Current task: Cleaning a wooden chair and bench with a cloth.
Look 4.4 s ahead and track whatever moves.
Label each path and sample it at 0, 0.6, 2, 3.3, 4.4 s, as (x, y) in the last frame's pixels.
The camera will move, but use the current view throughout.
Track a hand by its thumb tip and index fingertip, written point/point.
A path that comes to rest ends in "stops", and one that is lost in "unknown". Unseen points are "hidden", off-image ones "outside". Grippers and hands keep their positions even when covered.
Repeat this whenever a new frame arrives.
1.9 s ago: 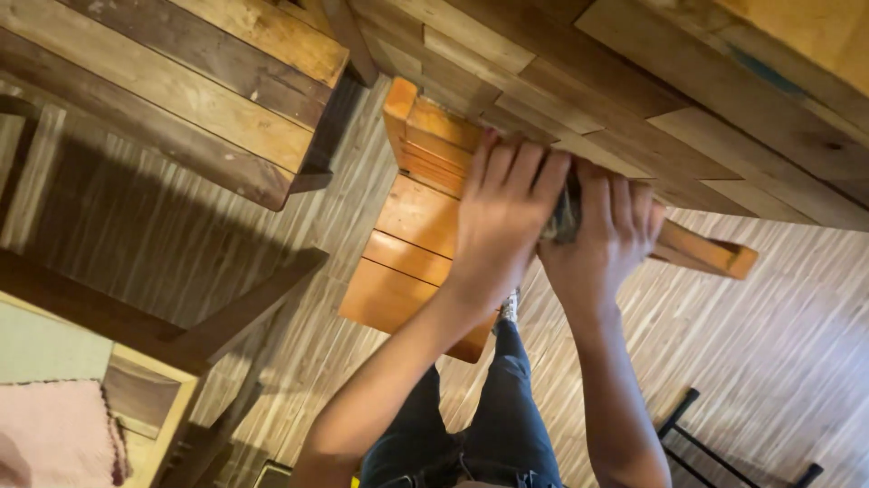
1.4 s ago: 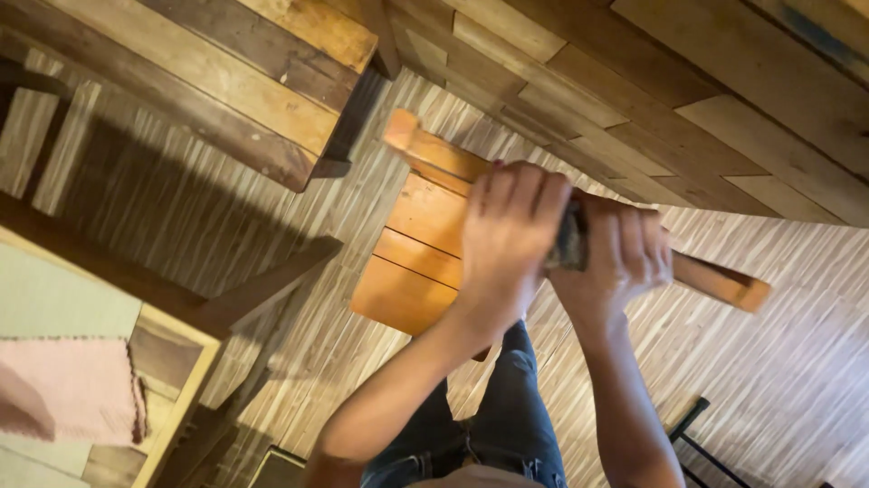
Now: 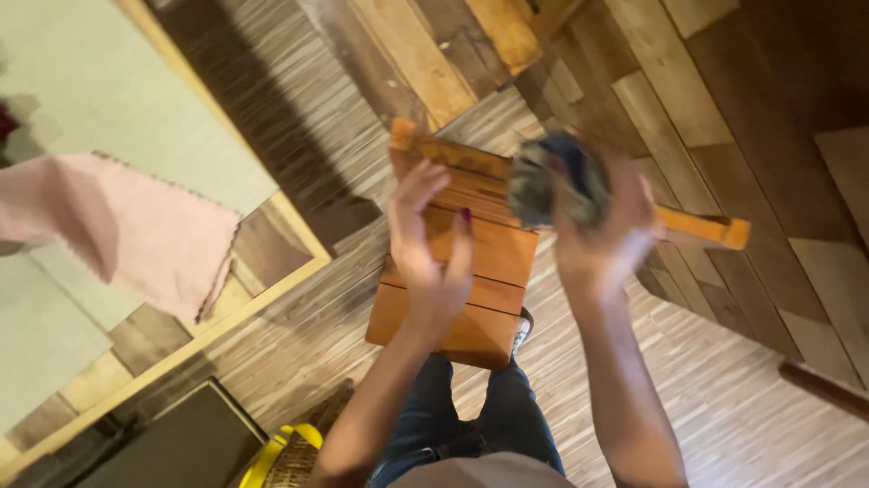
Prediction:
orange wooden slatted chair: (486, 224) (505, 230) stops
blue and beige cleaning cloth: (554, 182) (614, 206) (703, 253) (462, 179) (677, 243)
left hand: (462, 220)/(453, 179) (499, 158)/(503, 139) (647, 254)/(648, 210) (429, 197)/(419, 181) (661, 261)/(645, 243)
right hand: (561, 174)/(591, 151) (614, 210)/(638, 183) (658, 250)/(737, 204) (445, 181)/(433, 162) (662, 250)/(664, 253)

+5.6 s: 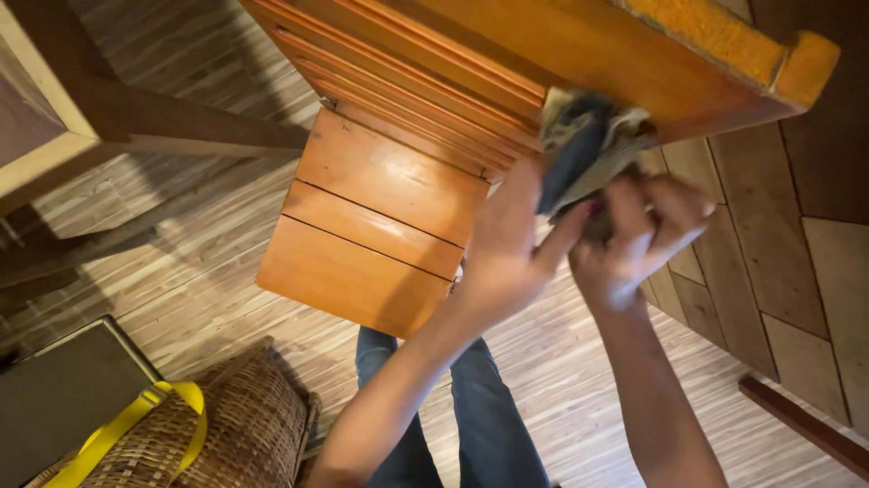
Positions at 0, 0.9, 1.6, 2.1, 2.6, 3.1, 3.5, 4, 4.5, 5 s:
blue and beige cleaning cloth: (588, 149) (577, 133) (310, 25) (366, 82) (566, 176) (468, 133) (313, 65) (426, 117) (548, 166) (484, 133)
left hand: (581, 210)/(555, 166) (545, 187)/(527, 134) (247, 36)/(219, 25) (321, 97)/(306, 71) (527, 186)/(514, 166) (419, 129)/(414, 120) (263, 78)/(258, 68) (357, 126)/(360, 120) (506, 207)/(494, 169) (447, 172)/(425, 131)
right hand: (598, 190)/(609, 183) (535, 175)/(569, 172) (305, 55)/(291, 33) (354, 122)/(335, 100) (536, 197)/(535, 182) (452, 158)/(446, 122) (321, 102)/(292, 53) (420, 145)/(406, 126) (536, 206)/(520, 177) (464, 155)/(466, 143)

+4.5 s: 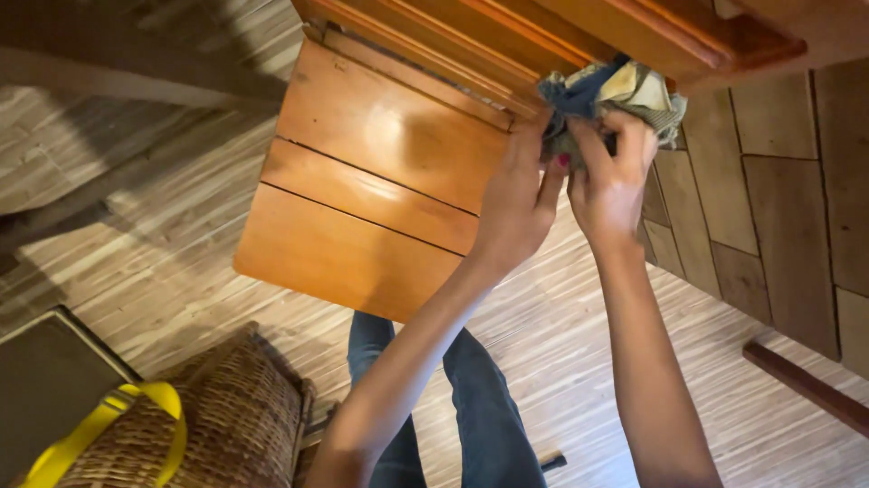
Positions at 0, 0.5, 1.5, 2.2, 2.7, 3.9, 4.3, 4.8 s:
blue and beige cleaning cloth: (608, 106) (517, 66) (398, 44) (536, 129) (390, 164) (402, 95) (400, 168) (432, 126)
left hand: (558, 160)/(544, 109) (476, 117)/(447, 60) (378, 69)/(352, 46) (499, 177)/(491, 142) (386, 172)/(382, 157) (337, 136)/(303, 104) (343, 138)/(298, 110) (393, 158)/(357, 137)
right hand: (588, 160)/(571, 122) (489, 97)/(494, 80) (382, 76)/(372, 54) (519, 164)/(511, 138) (397, 225)/(386, 179) (392, 102)/(407, 57) (395, 186)/(376, 151) (437, 142)/(413, 111)

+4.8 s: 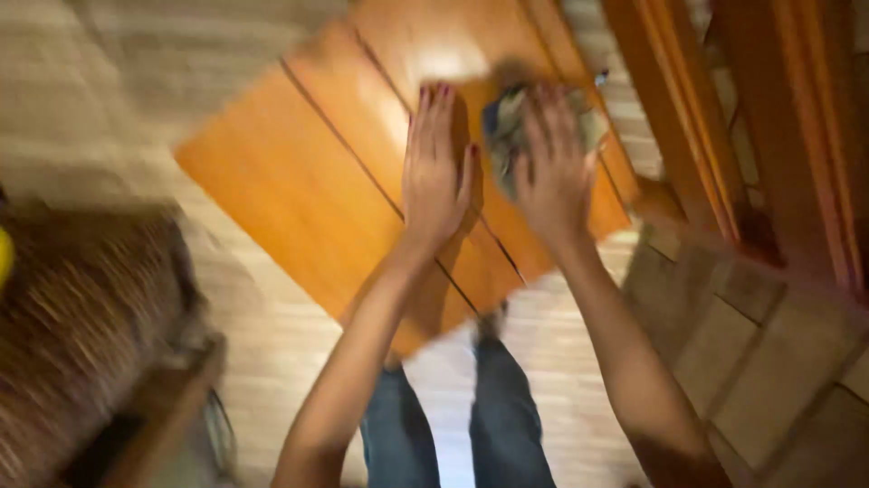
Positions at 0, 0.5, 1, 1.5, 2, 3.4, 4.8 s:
blue and beige cleaning cloth: (536, 133) (556, 135) (436, 201) (284, 123) (247, 133) outside hidden
left hand: (471, 142)/(446, 85) (527, 233)/(502, 192) (391, 213)/(354, 178) (266, 193)/(212, 164) (273, 243)/(223, 218) outside/(407, 481) unknown
right hand: (526, 153)/(529, 99) (545, 143)/(570, 97) (416, 222)/(408, 177) (277, 155)/(252, 101) (238, 164)/(211, 112) outside/(463, 487) unknown

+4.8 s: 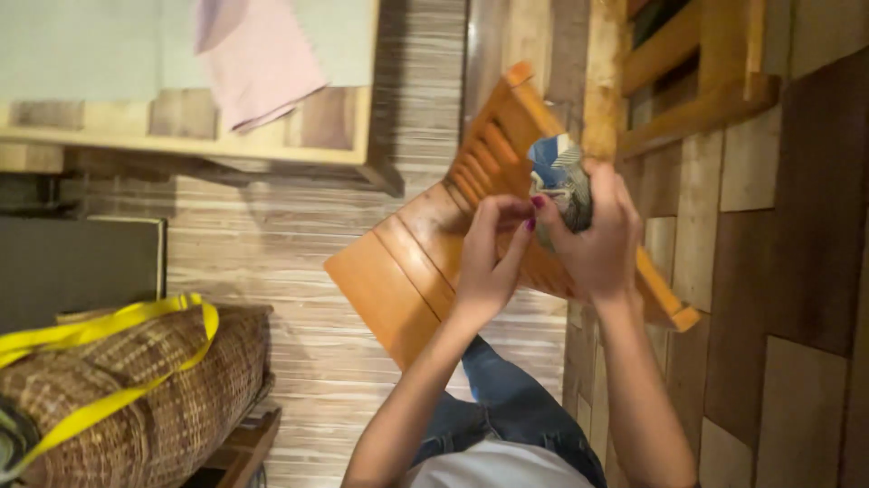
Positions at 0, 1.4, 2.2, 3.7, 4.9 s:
orange wooden slatted chair: (468, 237) (361, 379) outside outside (118, 448)
blue and beige cleaning cloth: (559, 183) (420, 331) outside outside (112, 382)
left hand: (531, 220)/(524, 204) (406, 349)/(387, 322) (266, 487)/(225, 466) outside/(243, 484) (113, 398)/(99, 387)
right hand: (544, 188)/(573, 164) (412, 365)/(428, 312) outside outside/(243, 460) (97, 412)/(107, 355)

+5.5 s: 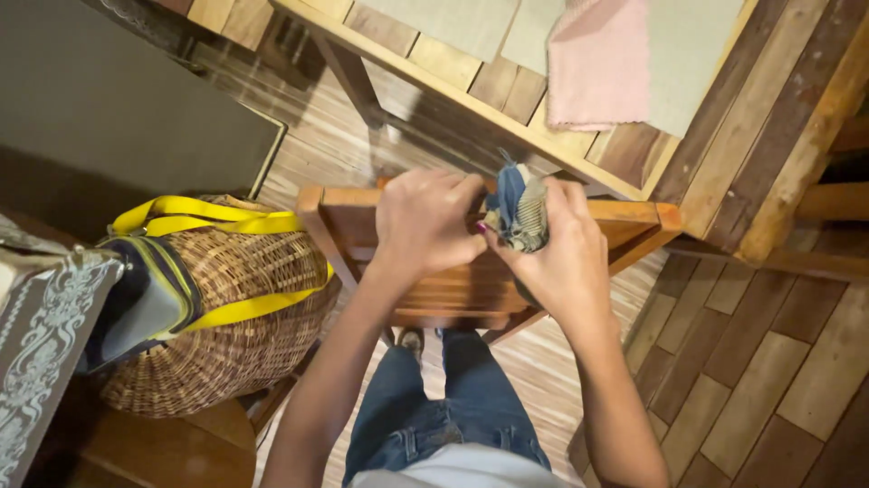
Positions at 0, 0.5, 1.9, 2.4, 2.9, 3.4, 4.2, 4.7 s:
orange wooden slatted chair: (475, 278) (459, 288) (496, 133) (504, 89) (526, 51) stops
blue and beige cleaning cloth: (519, 207) (532, 218) (564, 57) (574, 33) (589, 32) outside outside (649, 64)
left hand: (487, 227)/(475, 197) (494, 237)/(488, 207) (522, 78)/(545, 9) (530, 55)/outside (513, 32)/outside outside outside (525, 24)/outside
right hand: (488, 231)/(533, 188) (496, 235)/(541, 214) (528, 69)/(593, 29) (538, 44)/outside (554, 44)/outside outside outside (649, 68)/(698, 46)

